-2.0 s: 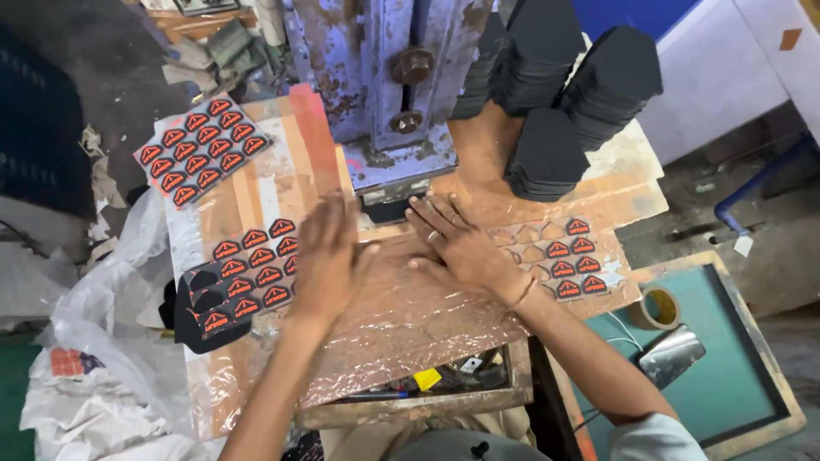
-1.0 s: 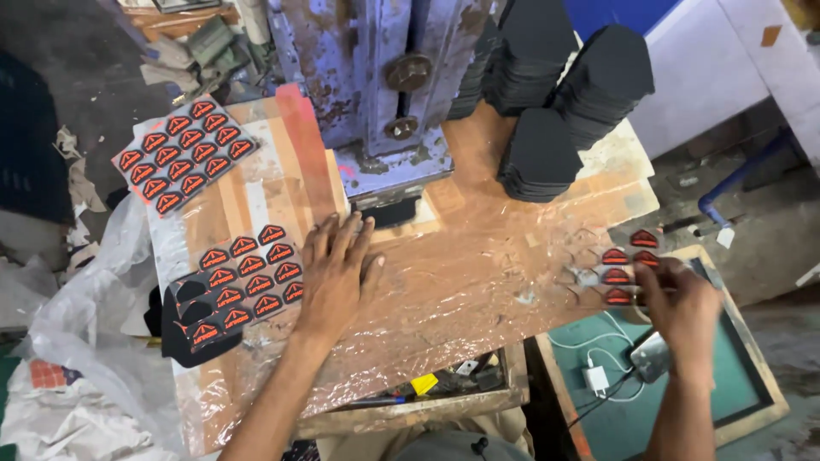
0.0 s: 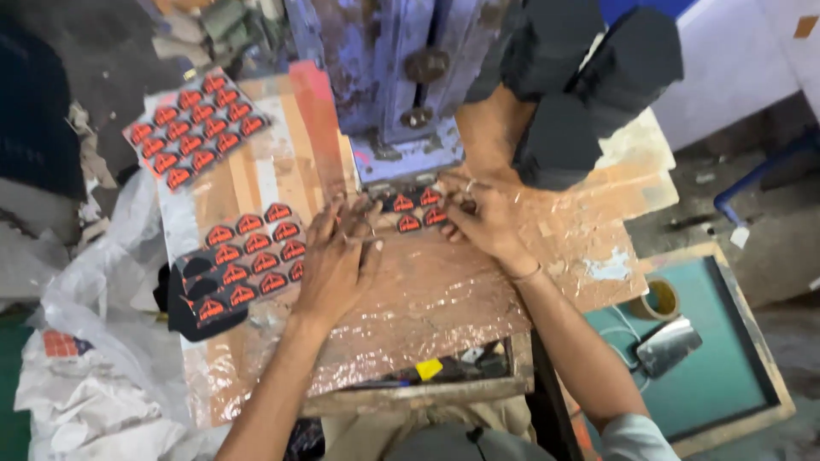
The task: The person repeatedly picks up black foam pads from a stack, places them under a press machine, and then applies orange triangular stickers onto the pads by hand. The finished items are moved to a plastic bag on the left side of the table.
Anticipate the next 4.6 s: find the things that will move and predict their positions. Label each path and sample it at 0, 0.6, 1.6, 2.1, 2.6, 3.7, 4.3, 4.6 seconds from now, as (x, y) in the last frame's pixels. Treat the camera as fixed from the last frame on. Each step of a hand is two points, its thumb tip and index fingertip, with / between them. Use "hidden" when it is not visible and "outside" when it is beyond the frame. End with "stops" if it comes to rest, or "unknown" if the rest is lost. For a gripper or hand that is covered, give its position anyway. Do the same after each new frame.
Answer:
clear sheet of orange stickers: (243, 262) (243, 262) (375, 267) (412, 310) (528, 230) (566, 252) stops
clear sheet with fewer orange stickers: (397, 211) (400, 206) (397, 197) (397, 197) (397, 197) (317, 261) (236, 290) (236, 290)
black foam pad: (205, 298) (205, 298) (350, 300) (351, 266) (94, 320) hidden hidden hidden
black foam pad: (400, 202) (400, 202) (400, 202) (400, 202) (400, 202) (291, 231) (231, 256) (231, 256)
black foam pad: hidden hidden hidden hidden hidden (555, 134) (414, 234) (397, 201)
left hand: (377, 242)/(373, 200) (381, 241)/(377, 202) (364, 315)/(335, 273) (366, 313)/(314, 231) (110, 330)/(56, 310) (313, 272)/(287, 219) (268, 267)/(208, 214) (386, 238)/(367, 194)
right hand: (448, 211)/(440, 180) (447, 207)/(444, 177) (409, 297)/(405, 269) (455, 329)/(458, 315) (567, 243)/(573, 228) (571, 184)/(572, 158) (430, 323)/(434, 263) (411, 261)/(416, 203)

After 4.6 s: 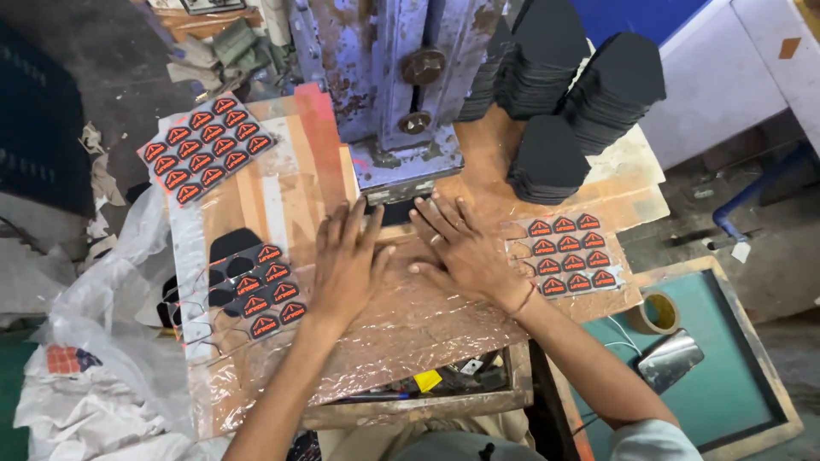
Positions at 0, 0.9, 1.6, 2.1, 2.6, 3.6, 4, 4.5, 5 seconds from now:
clear sheet of orange stickers: (560, 256) (560, 256) (411, 244) (415, 222) (416, 221) (420, 211) stops
clear sheet with fewer orange stickers: (241, 298) (241, 298) (241, 298) (241, 298) (241, 298) (283, 346) (388, 275) (475, 341) (495, 244)
black foam pad: (240, 269) (240, 269) (240, 269) (240, 269) (240, 269) (243, 325) (383, 279) (391, 271) (163, 290)
left hand: (388, 247)/(370, 205) (390, 253)/(373, 219) (378, 268)/(374, 225) (376, 256)/(373, 214) (379, 255)/(376, 216) (272, 345)/(249, 327) (370, 251)/(368, 268) (405, 264)/(397, 253) (192, 280)/(163, 258)
right hand: (412, 269)/(416, 213) (484, 254)/(497, 238) (463, 237)/(460, 222) (462, 221)/(461, 199) (462, 218)/(462, 194) (428, 313)/(425, 271) (409, 262)/(391, 249) (507, 309)/(504, 309) (532, 246)/(535, 225)

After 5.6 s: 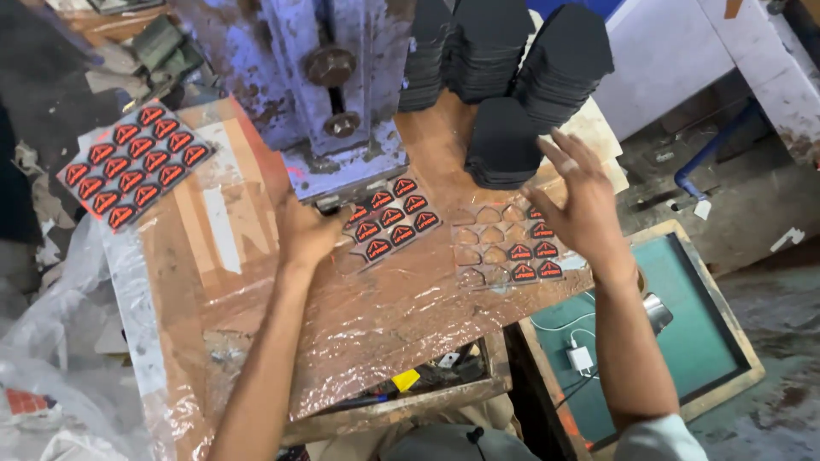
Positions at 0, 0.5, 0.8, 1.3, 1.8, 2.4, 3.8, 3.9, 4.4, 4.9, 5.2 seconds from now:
clear sheet of orange stickers: (382, 220) (262, 339) (194, 349) (194, 349) (194, 349) (194, 349) (194, 349) (194, 349) (194, 349) (194, 349) (183, 379)
clear sheet with fewer orange stickers: (509, 246) (509, 246) (509, 246) (509, 246) (509, 246) (618, 237) (348, 209) (349, 209) (347, 211) (348, 204) (348, 204)
black foam pad: (343, 211) (232, 295) (167, 308) (167, 308) (167, 308) (167, 308) (167, 308) (167, 308) (167, 308) (167, 308) (110, 361)
black foam pad: (505, 128) (505, 137) (379, 254) (356, 219) (355, 215) stops
left hand: (350, 209)/(340, 181) (244, 331)/(225, 299) (209, 312)/(109, 279) (357, 263)/(335, 224) (358, 263)/(341, 222) (357, 267)/(339, 227) (352, 262)/(334, 221) (349, 260)/(334, 222) (350, 260)/(333, 221) (310, 267)/(273, 227) (142, 356)/(113, 351)
right hand: (528, 185)/(546, 139) (550, 180)/(547, 164) (408, 342)/(405, 282) (385, 263)/(378, 209) (383, 262)/(378, 211) (605, 258)/(641, 232) (391, 207)/(401, 181) (390, 208)/(392, 213) (388, 205)/(395, 209) (409, 230)/(411, 225) (448, 281)/(446, 261)

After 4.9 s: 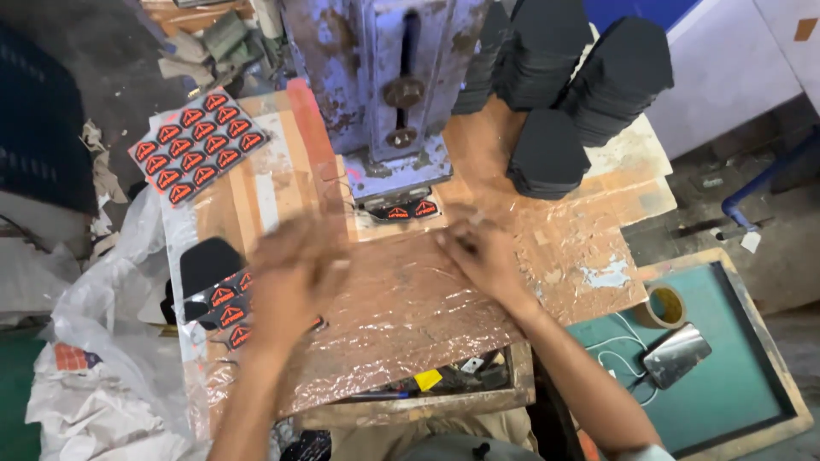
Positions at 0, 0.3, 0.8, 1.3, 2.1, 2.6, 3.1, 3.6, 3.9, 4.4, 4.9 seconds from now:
clear sheet of orange stickers: (233, 314) (216, 354) (386, 311) (483, 296) (553, 263) (557, 264) (557, 264) (557, 264) (557, 264) (525, 274) (409, 215)
clear sheet with fewer orange stickers: (387, 205) (387, 205) (387, 205) (387, 205) (397, 205) (321, 253) (231, 288) stops
black foam pad: (211, 277) (155, 329) (349, 275) (307, 295) hidden hidden hidden hidden hidden hidden hidden
black foam pad: (397, 210) (397, 210) (397, 210) (397, 210) (396, 210) (321, 250) (232, 280) stops
black foam pad: hidden hidden hidden hidden (550, 143) (549, 144) (391, 222) (393, 208) (390, 217) stops
left hand: (346, 263)/(316, 221) (182, 328)/(157, 320) (364, 263)/(357, 253) (313, 294)/(275, 257) (384, 235)/(388, 208) (319, 316)/(324, 284) (368, 267)/(337, 221) (386, 248)/(373, 211) (384, 248)/(371, 213) (386, 261)/(370, 220) (376, 259)/(369, 221)
right hand: (443, 238)/(445, 233) (477, 292)/(476, 272) (403, 269)/(401, 258) (516, 261)/(513, 257) (592, 229)/(611, 207) (574, 183)/(586, 182) (413, 285)/(413, 227) (416, 254)/(417, 208) (462, 263)/(480, 243) (565, 262)/(569, 238) (453, 209)/(453, 183)

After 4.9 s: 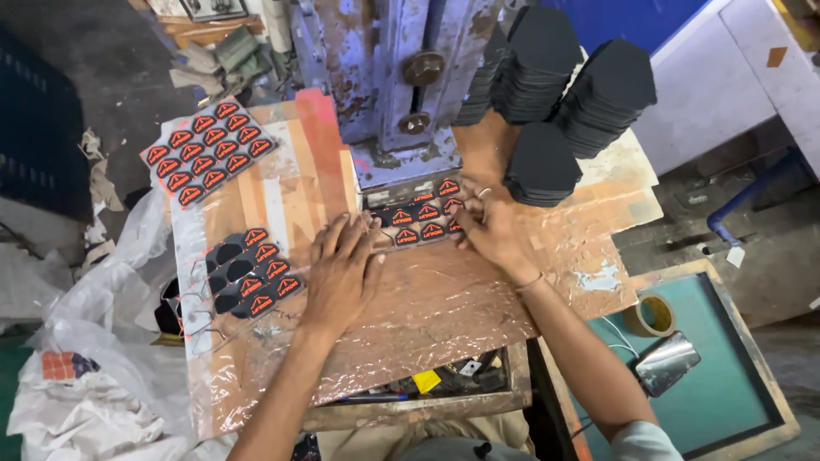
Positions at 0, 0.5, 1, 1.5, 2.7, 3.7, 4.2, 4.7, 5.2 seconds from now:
clear sheet of orange stickers: (413, 214) (412, 220) (413, 220) (413, 215) (413, 215) (413, 215) (413, 215) (396, 212) (377, 234)
clear sheet with fewer orange stickers: (237, 282) (237, 282) (237, 282) (214, 289) (355, 356) (364, 426) (516, 251) (526, 248) (546, 245)
black foam pad: (241, 274) (241, 274) (241, 274) (205, 274) (354, 344) (389, 282) (216, 282) hidden hidden
black foam pad: (398, 213) (398, 213) (398, 213) (398, 213) (398, 213) (398, 213) (398, 213) (380, 210) (343, 206)
left hand: (380, 257)/(374, 220) (380, 259)/(378, 223) (382, 258)/(379, 225) (204, 281)/(179, 251) (337, 310)/(302, 281) (394, 254)/(369, 247) (259, 309)/(265, 288) (360, 215)/(311, 170) (358, 246)/(335, 199)
right hand: (454, 211)/(454, 186) (453, 212)/(455, 180) (453, 211)/(455, 178) (491, 266)/(489, 243) (360, 396)/(361, 324) (435, 436)/(435, 427) (555, 250)/(561, 238) (565, 242)/(570, 226) (552, 200)/(554, 178)

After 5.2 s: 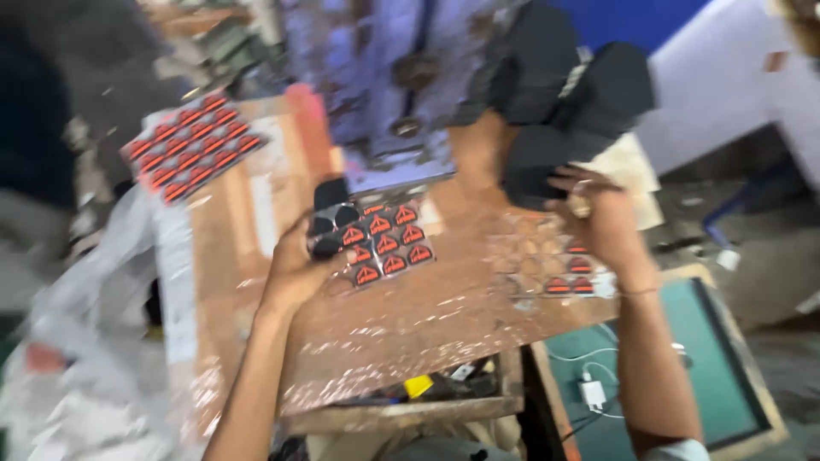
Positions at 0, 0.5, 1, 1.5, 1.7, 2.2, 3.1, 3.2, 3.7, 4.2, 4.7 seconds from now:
clear sheet of orange stickers: (374, 243) (278, 292) (228, 302) (228, 302) (228, 302) (228, 302) (228, 302) (228, 302) (228, 302) (228, 302) (371, 316)
clear sheet with fewer orange stickers: (545, 256) (545, 256) (545, 256) (545, 256) (545, 256) (518, 268) (388, 203) (380, 198) (378, 199) (366, 194) (366, 194)
black foam pad: (338, 215) (241, 270) (207, 271) (207, 271) (207, 271) (207, 271) (207, 271) (207, 271) (207, 271) (207, 271) (328, 292)
black foam pad: (538, 160) (472, 225) (391, 216) stops
left hand: (354, 255)/(330, 207) (254, 313)/(242, 294) (384, 249)/(365, 209) (385, 251)/(370, 221) (385, 252)/(371, 223) (386, 257)/(380, 220) (392, 260)/(372, 217) (392, 261)/(372, 217) (393, 258)/(370, 214) (225, 281)/(154, 249) (351, 312)/(316, 283)
right hand: (553, 205)/(554, 183) (523, 292)/(515, 272) (409, 268)/(412, 213) (409, 254)/(412, 216) (481, 274)/(495, 261) (559, 273)/(544, 280) (433, 192)/(434, 196) (432, 193)/(435, 196) (431, 190)/(440, 199) (476, 254)/(477, 232) (397, 303)/(394, 288)

